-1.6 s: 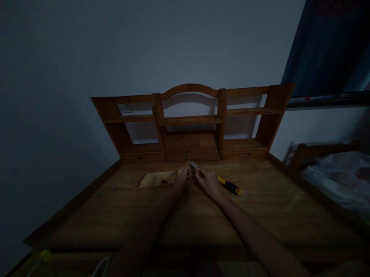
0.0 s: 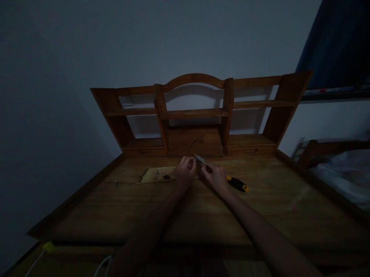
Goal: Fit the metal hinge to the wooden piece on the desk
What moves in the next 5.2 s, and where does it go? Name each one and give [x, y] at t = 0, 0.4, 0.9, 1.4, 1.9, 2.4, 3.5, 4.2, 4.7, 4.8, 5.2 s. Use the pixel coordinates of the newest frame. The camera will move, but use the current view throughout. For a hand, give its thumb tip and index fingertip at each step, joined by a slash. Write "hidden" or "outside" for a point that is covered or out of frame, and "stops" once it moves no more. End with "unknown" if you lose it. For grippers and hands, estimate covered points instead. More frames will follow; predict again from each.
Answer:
left hand: [195, 161]/[196, 160] [192, 160]/[195, 164] [135, 161]/[135, 161] unknown

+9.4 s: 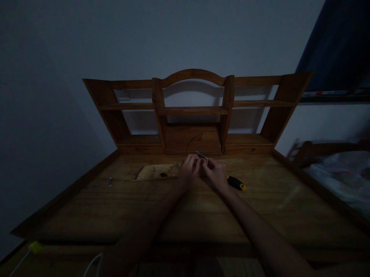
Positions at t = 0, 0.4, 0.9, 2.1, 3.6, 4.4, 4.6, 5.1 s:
small metal hinge: [201, 155] [201, 155] [202, 154] [199, 155] [194, 157] [194, 180] stops
left hand: [199, 161]/[201, 161] [196, 159]/[197, 158] [197, 160]/[199, 157] [197, 159]/[196, 160] [192, 160]/[193, 163] [195, 158]/[196, 159] [192, 156]/[192, 157] [151, 155]/[152, 155]

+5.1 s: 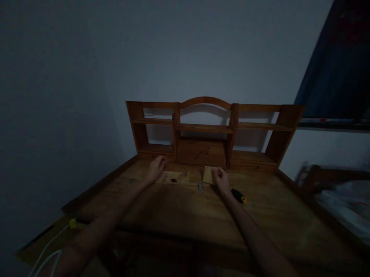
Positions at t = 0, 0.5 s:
left hand: [166, 162]/[166, 162] [120, 181]/[121, 181]

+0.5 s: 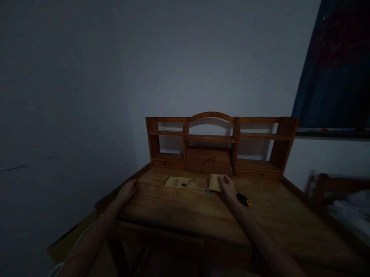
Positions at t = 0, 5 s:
long wooden plank: [185, 182] [145, 194]
left hand: [140, 184]/[140, 183] [148, 196]/[147, 177]
right hand: [219, 177]/[219, 180] [247, 199]/[248, 193]

